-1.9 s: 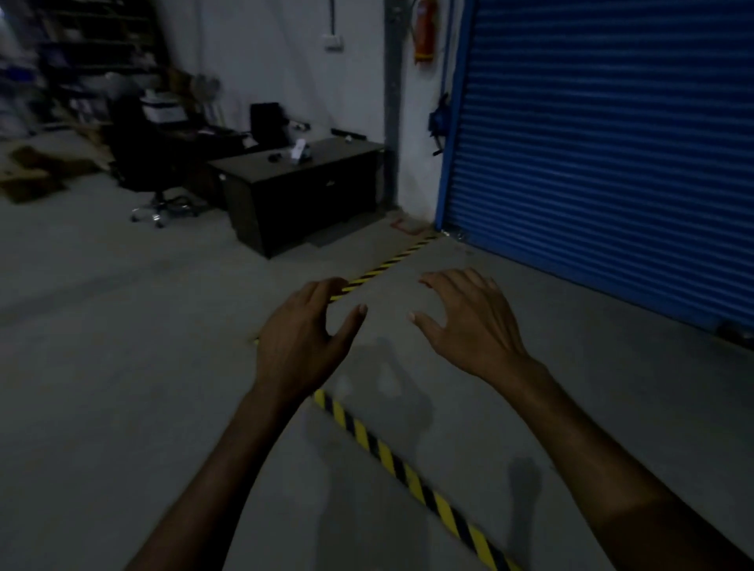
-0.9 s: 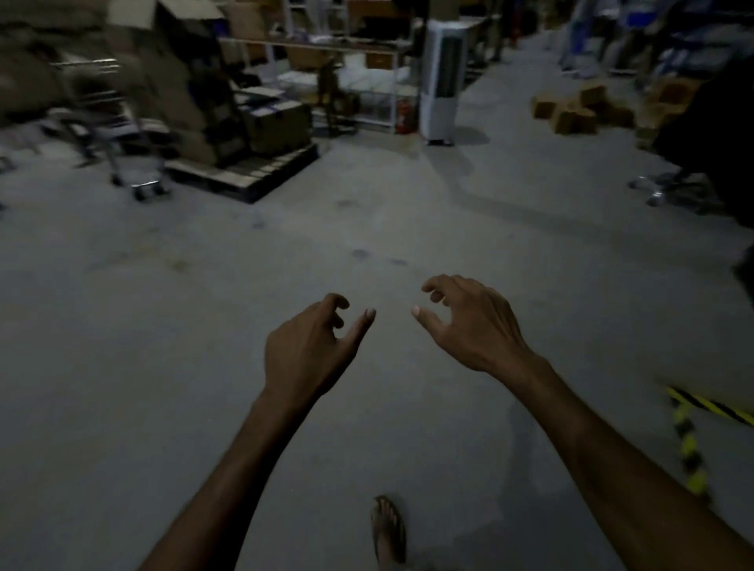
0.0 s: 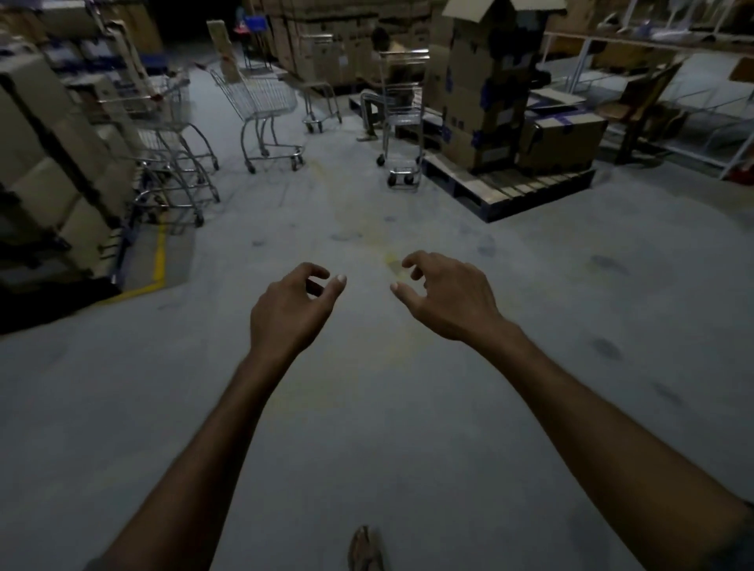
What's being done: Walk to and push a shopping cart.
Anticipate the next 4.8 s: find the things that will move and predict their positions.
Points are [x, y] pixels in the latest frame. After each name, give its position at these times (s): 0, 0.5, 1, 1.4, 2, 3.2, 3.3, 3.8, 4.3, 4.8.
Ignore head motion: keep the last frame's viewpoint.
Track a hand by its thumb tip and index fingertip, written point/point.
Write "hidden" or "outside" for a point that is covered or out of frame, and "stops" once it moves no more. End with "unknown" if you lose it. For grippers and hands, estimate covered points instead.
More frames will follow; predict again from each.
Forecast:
left hand: [343, 271]/[328, 273] [306, 159]/[295, 148] [309, 97]/[302, 86] [297, 77]/[292, 72] [343, 62]/[341, 51] [355, 42]/[355, 39] [356, 42]/[356, 39] [364, 51]/[364, 50] [374, 67]/[379, 63] [380, 79]/[384, 79]
right hand: [392, 282]/[405, 262] [335, 157]/[344, 141] [330, 103]/[335, 90] [314, 81]/[319, 76] [358, 63]/[363, 57] [360, 45]/[364, 42] [361, 45]/[365, 42] [371, 60]/[375, 58] [377, 76]/[385, 73] [378, 85]/[384, 83]

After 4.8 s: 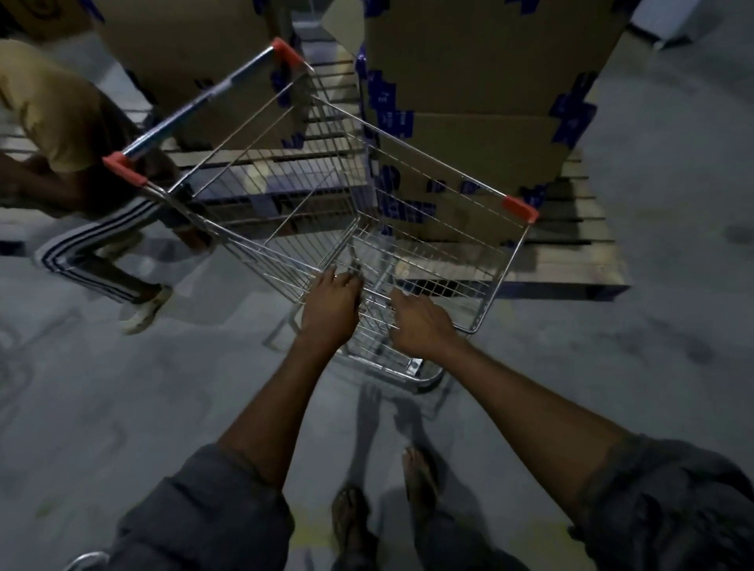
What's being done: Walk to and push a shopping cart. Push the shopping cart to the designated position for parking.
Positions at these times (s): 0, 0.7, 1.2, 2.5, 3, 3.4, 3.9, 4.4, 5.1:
metal shopping cart with red corners: [348, 230] [385, 253] [437, 283] [522, 336] [585, 376] [624, 390] [705, 443] outside outside
left hand: [360, 296]/[360, 281] [325, 337]/[352, 316] [394, 396]/[418, 378] [353, 395]/[379, 383] [407, 452]/[482, 418] [483, 507]/[514, 487] outside outside outside
right hand: [397, 333]/[395, 303] [420, 361]/[441, 356] [477, 433]/[503, 401] [354, 441]/[377, 480] [399, 523]/[507, 469] outside outside outside outside

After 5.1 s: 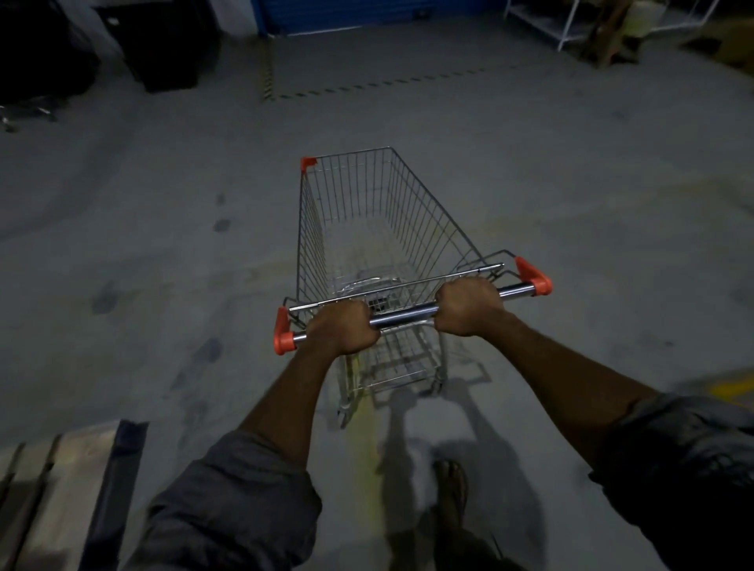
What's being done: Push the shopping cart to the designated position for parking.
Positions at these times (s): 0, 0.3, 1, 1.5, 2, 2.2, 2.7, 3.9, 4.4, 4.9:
metal shopping cart with red corners: [375, 253] [413, 177] [432, 84] [449, 41] [462, 18] [463, 11] outside outside outside outside
left hand: [377, 327]/[366, 324] [410, 244]/[397, 246] [424, 133]/[415, 138] [429, 91]/[428, 84] [455, 60]/[448, 54] [461, 51]/[451, 47] [453, 24]/[446, 26] outside outside outside
right hand: [441, 311]/[451, 305] [461, 232]/[468, 229] [461, 129]/[468, 128] [464, 77]/[477, 79] [483, 55]/[489, 55] [490, 42]/[493, 44] [478, 20]/[483, 23] outside outside outside

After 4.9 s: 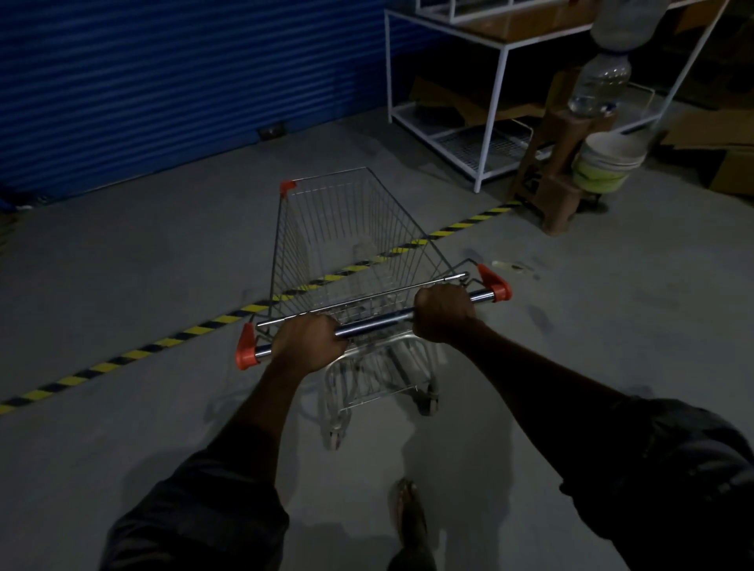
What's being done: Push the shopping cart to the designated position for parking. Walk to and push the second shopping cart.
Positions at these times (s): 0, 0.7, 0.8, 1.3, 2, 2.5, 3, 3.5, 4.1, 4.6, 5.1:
metal shopping cart with red corners: [353, 271] [390, 142] [397, 125] [399, 83] [373, 52] [369, 43] [367, 44] [368, 48] [368, 48] hidden hidden
left hand: [343, 339]/[326, 339] [397, 186]/[388, 187] [403, 170]/[393, 171] [400, 123]/[391, 125] [375, 84]/[369, 87] [361, 78]/[357, 68] [361, 78]/[353, 68] [324, 87]/[313, 83] [256, 173]/[235, 172] [168, 243]/[163, 275] [108, 436]/[110, 487]
right hand: [432, 327]/[436, 320] [445, 177]/[448, 175] [445, 165]/[447, 161] [429, 118]/[429, 114] [398, 82]/[400, 79] [394, 73]/[393, 65] [393, 75]/[390, 64] [354, 94]/[344, 87] [265, 166]/[255, 164] [170, 259]/[171, 261] [106, 430]/[106, 429]

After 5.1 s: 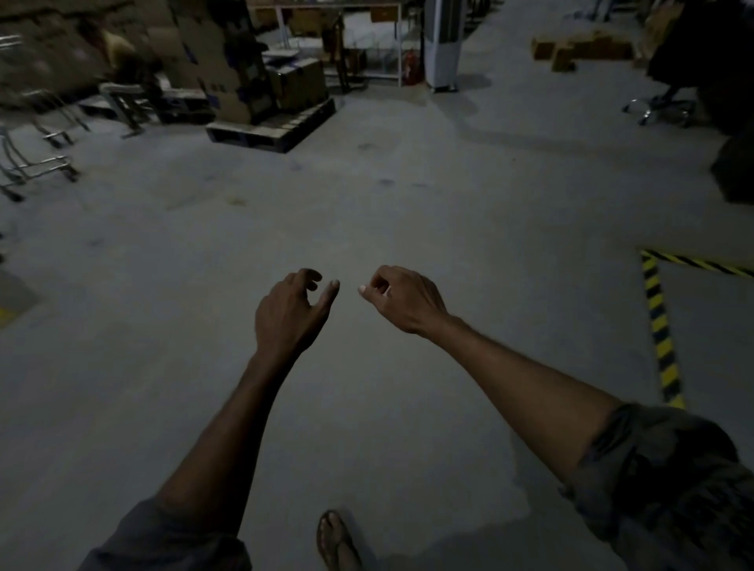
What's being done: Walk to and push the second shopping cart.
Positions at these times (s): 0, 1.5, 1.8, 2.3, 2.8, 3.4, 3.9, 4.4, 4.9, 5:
left hand: [330, 277]/[314, 276] [54, 144]/[32, 126] [12, 124]/outside outside outside outside outside outside outside outside
right hand: [355, 283]/[371, 288] [69, 140]/[69, 126] [28, 117]/[29, 105] [9, 100]/[13, 95] outside outside outside outside outside outside

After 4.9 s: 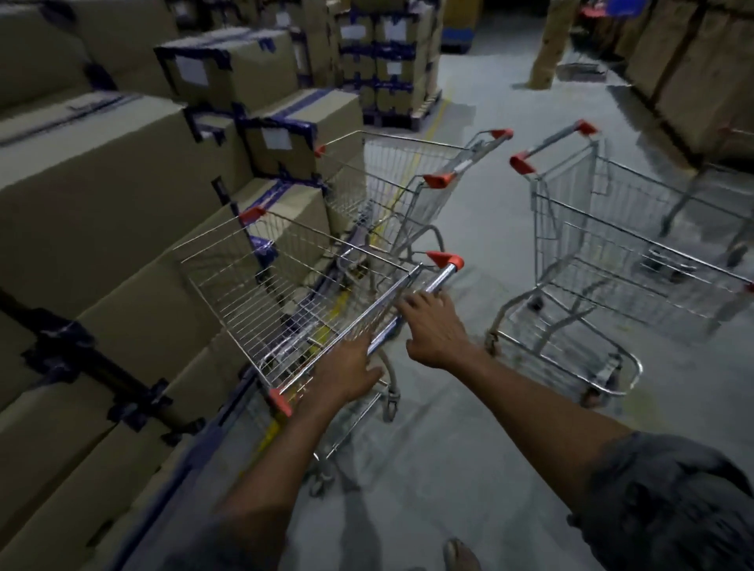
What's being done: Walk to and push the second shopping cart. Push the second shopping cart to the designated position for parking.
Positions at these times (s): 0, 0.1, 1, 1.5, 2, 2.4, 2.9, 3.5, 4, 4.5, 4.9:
metal shopping cart with red corners: [316, 308] [327, 307] [351, 399] [424, 534] outside outside hidden hidden hidden hidden hidden
left hand: [380, 364]/[373, 334] [377, 360]/[370, 341] [362, 523]/[342, 532] outside outside unknown
right hand: [408, 344]/[399, 304] [415, 341]/[403, 308] [427, 460]/[431, 443] outside outside outside unknown

